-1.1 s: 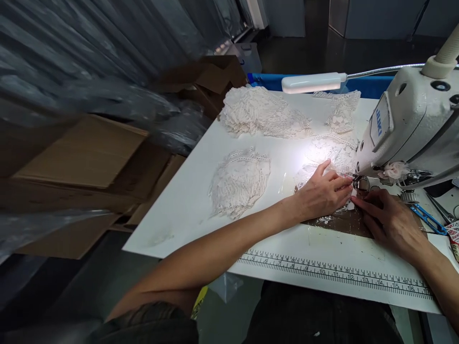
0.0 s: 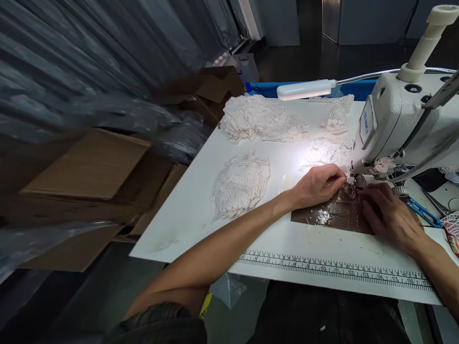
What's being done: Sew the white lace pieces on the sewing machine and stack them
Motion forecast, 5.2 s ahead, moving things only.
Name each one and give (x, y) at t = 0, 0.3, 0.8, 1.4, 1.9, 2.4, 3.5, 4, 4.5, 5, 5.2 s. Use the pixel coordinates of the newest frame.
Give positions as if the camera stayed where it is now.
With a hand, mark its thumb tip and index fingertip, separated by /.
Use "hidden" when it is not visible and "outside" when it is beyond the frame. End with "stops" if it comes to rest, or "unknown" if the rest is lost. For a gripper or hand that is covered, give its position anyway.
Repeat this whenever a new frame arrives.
white lace piece: (327, 170) (331, 174) (335, 173) (331, 177) (321, 174) (315, 167) (323, 177) (332, 176) (330, 176) (326, 179) (324, 178)
blue thread snips: (423, 212) (423, 212) (423, 212) (395, 201) (375, 194) (356, 183) hidden (408, 185) stops
left hand: (344, 179)/(342, 184) (349, 197)/(349, 196) (351, 193)/(348, 194) (351, 196)/(350, 196) (351, 190)/(349, 178) (344, 184)/(344, 169) (344, 197)/(339, 196) (347, 193)/(346, 195) (346, 194)/(344, 196) (345, 201)/(346, 197) (344, 200)/(346, 193)
right hand: (365, 202)/(357, 193) (360, 207)/(350, 201) (360, 209)/(349, 201) unknown

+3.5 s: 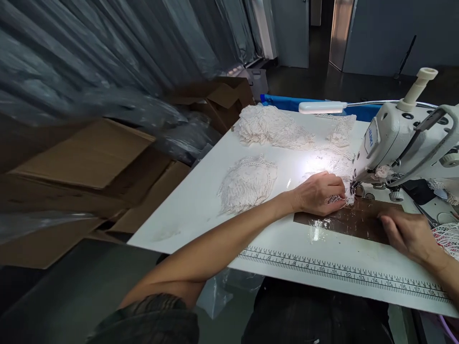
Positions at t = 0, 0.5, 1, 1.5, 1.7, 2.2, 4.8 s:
white lace piece: (330, 180) (336, 180) (334, 181) (331, 184) (329, 183) (328, 181) (339, 177)
left hand: (345, 202)/(340, 201) (348, 198)/(346, 201) (347, 200)/(344, 202) (345, 206)/(346, 203) (345, 205)/(346, 200) (344, 205)/(347, 194) (254, 189)/(255, 192)
right hand: (380, 217)/(378, 221) (370, 202)/(360, 198) (362, 209)/(351, 201) (360, 210)/(350, 201) (358, 208)/(350, 199) (365, 206)/(358, 196) unknown

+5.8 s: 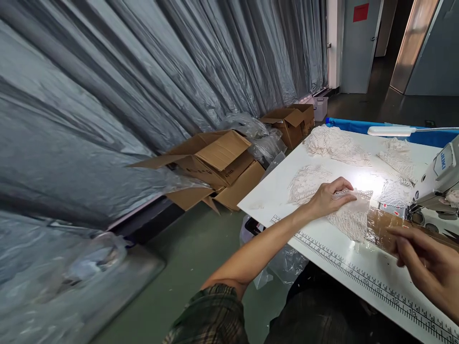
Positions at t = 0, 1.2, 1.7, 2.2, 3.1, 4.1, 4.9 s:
white lace piece: (353, 213) (364, 227) (387, 237) (379, 219) (375, 220) (381, 222) (380, 221)
left hand: (355, 198)/(352, 192) (366, 226)/(365, 213) (384, 213)/(379, 212) (400, 190)/(402, 186) (399, 229)/(403, 229) (398, 228)/(396, 231) (399, 226)/(398, 222)
right hand: (389, 236)/(379, 230) (366, 212)/(371, 224) unknown

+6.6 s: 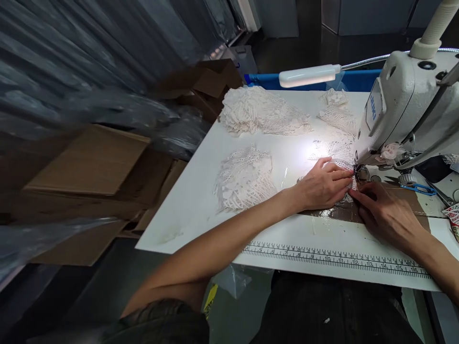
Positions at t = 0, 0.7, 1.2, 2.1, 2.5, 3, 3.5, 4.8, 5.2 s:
white lace piece: (331, 183) (330, 184) (332, 182) (331, 180) (333, 173) (333, 170) (334, 168) (331, 165) (332, 161)
blue thread snips: (415, 187) (415, 187) (415, 187) (415, 187) (415, 187) (415, 187) (415, 187) hidden (385, 196)
left hand: (348, 187)/(353, 183) (348, 188)/(353, 183) (348, 188)/(354, 183) (349, 181)/(352, 175) (351, 173)/(348, 165) (349, 184)/(352, 185) (354, 178)/(352, 181) (343, 188)/(351, 196) (354, 183)/(354, 168)
right hand: (365, 202)/(351, 193) (365, 200)/(350, 192) (364, 200)/(349, 192) (364, 195)/(351, 184) (376, 186)/(365, 178) (378, 188)/(369, 184) (375, 188)/(365, 186) (411, 185)/(407, 190) (377, 197)/(378, 197)

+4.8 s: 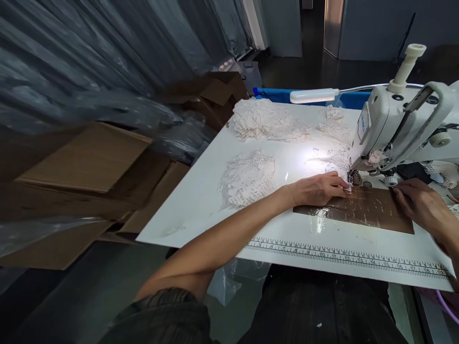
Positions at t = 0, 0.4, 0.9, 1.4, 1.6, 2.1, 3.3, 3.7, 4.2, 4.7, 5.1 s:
white lace piece: (328, 170) (328, 167) (322, 163) (321, 162) (323, 162) (328, 174) (333, 169) (333, 169) (332, 169) (328, 171) (326, 170)
blue thread snips: hidden (374, 198) (355, 183) hidden hidden hidden (403, 185) stops
left hand: (338, 190)/(345, 199) (348, 186)/(348, 174) (343, 181)/(346, 167) (345, 181)/(346, 167) (344, 182)/(346, 167) (329, 156)/(327, 153) (347, 184)/(343, 187) (344, 188)/(344, 190) (342, 188)/(340, 191) (342, 191)/(341, 193) (342, 193)/(342, 188)
right hand: (395, 189)/(394, 195) (367, 198)/(369, 200) (351, 182)/(359, 184) (350, 179)/(356, 184) (348, 179)/(354, 182) (381, 192)/(381, 191) (365, 188)/(355, 184) (360, 192)/(349, 189) (362, 191)/(349, 188) (358, 197)/(346, 189) (356, 195)/(347, 186)

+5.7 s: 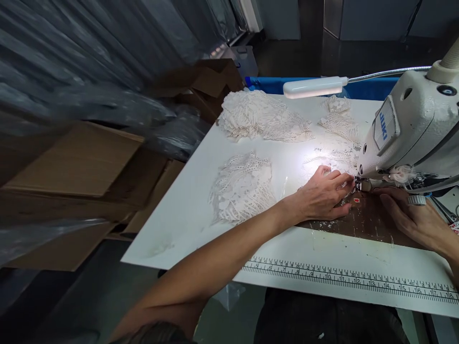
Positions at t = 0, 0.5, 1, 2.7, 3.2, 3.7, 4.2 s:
white lace piece: (334, 180) (334, 179) (342, 165) (346, 180) (346, 180) (346, 180) hidden
white lace piece: hidden hidden hidden (231, 200) (359, 272) (341, 245) (337, 212)
left hand: (352, 203)/(351, 187) (353, 202)/(353, 185) (351, 180)/(353, 174) (268, 182)/(272, 183) (368, 257)/(388, 254) (338, 222)/(345, 203) (351, 178)/(348, 174)
right hand: (383, 196)/(374, 195) (389, 193)/(386, 198) (392, 200)/(386, 200) unknown

